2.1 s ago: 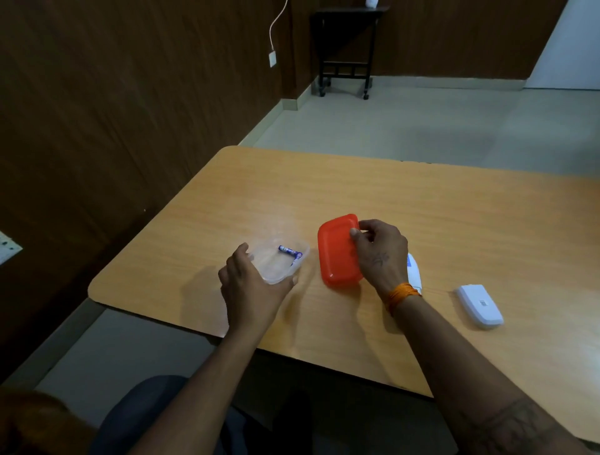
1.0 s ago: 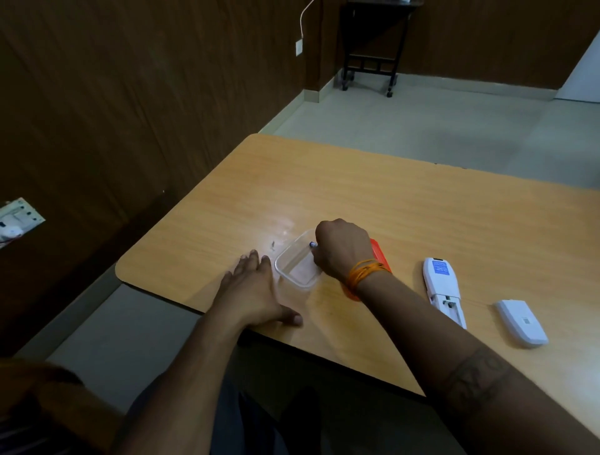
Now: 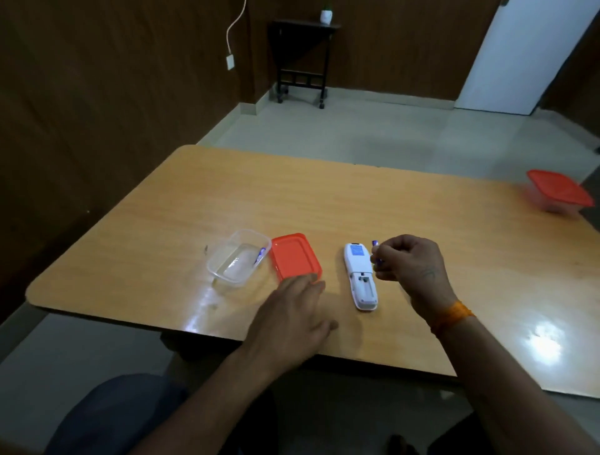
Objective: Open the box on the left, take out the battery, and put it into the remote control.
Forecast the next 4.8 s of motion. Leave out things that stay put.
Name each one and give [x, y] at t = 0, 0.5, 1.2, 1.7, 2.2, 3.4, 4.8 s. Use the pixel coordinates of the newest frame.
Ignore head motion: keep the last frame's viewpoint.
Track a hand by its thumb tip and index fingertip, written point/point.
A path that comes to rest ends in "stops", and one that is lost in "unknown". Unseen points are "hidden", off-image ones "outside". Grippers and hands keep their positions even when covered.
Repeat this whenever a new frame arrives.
blue battery: [376, 248] [370, 273] hidden hidden hidden hidden [361, 286]
left hand: [338, 316]/[324, 275] [373, 314]/[350, 272] [360, 303]/[348, 284] [360, 302]/[347, 286] [283, 330]/[270, 312] [240, 299]/[214, 289] [372, 306]/[354, 266]
right hand: [378, 252]/[379, 256] [370, 272]/[369, 263] [360, 284]/[362, 274] [358, 290]/[359, 280] [339, 270]/[342, 263] [248, 258]/[248, 251] [373, 284]/[379, 281]

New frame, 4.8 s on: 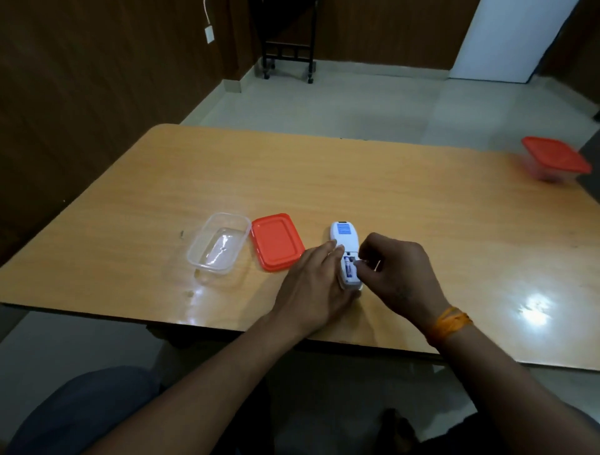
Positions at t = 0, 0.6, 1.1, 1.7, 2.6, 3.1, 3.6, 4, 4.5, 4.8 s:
white remote control: [346, 252] [346, 252] [346, 252] [346, 252] [346, 252] [346, 252] [344, 250] [369, 234] [382, 243] [388, 243]
white battery cover: [410, 259] [410, 259] [410, 259] [404, 257] [351, 269] [348, 268] [348, 267] hidden hidden hidden
left hand: [357, 287]/[339, 246] [359, 282]/[341, 243] [358, 287]/[341, 242] [354, 291]/[338, 254] [311, 264]/[337, 231] [313, 266]/[336, 236] [316, 266]/[334, 239] [321, 285]/[328, 272] [352, 282]/[350, 263] [345, 292]/[346, 267]
right hand: [358, 265]/[364, 261] [349, 273]/[352, 267] [347, 270]/[360, 269] [394, 264]/[411, 255] [337, 275]/[352, 255] [339, 269]/[348, 260] [340, 269]/[353, 255] [378, 247]/[382, 234] [372, 261]/[397, 244] [380, 255]/[408, 254]

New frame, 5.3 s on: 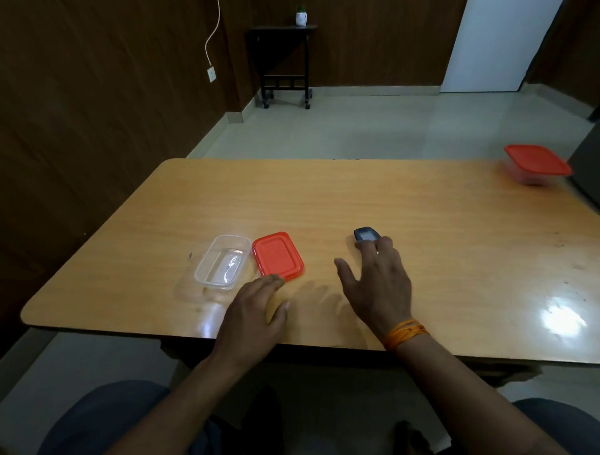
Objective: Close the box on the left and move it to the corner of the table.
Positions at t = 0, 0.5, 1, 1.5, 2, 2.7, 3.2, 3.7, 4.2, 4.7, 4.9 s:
red plastic lid: [277, 256] [280, 254] [265, 241] [242, 241] [231, 253] [241, 255] [228, 266] [159, 270] [63, 274] [72, 272] [72, 272]
clear plastic box: [223, 263] [223, 263] [223, 263] [223, 263] [223, 263] [233, 289] [221, 303] [155, 300] [63, 296] [74, 293] [74, 293]
left hand: [285, 305]/[282, 279] [289, 290]/[267, 260] [248, 242]/[257, 244] [214, 235]/[215, 233] [210, 254]/[204, 252] [210, 254]/[207, 267] [193, 225]/[214, 264] [125, 269]/[126, 282] [13, 285]/[24, 279] outside/[1, 271] [17, 263]/[16, 250]
right hand: [339, 260]/[359, 249] [289, 256]/[306, 256] [250, 269]/[256, 256] [255, 242]/[266, 240] [238, 254]/[247, 253] [246, 221]/[244, 250] [234, 228]/[229, 267] [163, 244]/[173, 262] [62, 278]/[66, 286] [84, 266]/[95, 273] [105, 254]/[112, 264]

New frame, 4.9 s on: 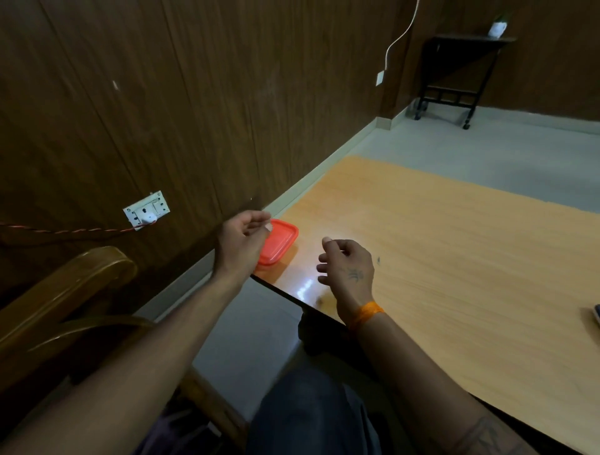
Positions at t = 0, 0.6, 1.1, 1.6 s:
white remote control: [596, 313] [596, 313] outside [554, 300]
left hand: [268, 223]/[267, 212] [559, 311]/[570, 307] outside [582, 320]/[580, 301]
right hand: [330, 238]/[327, 248] outside outside outside

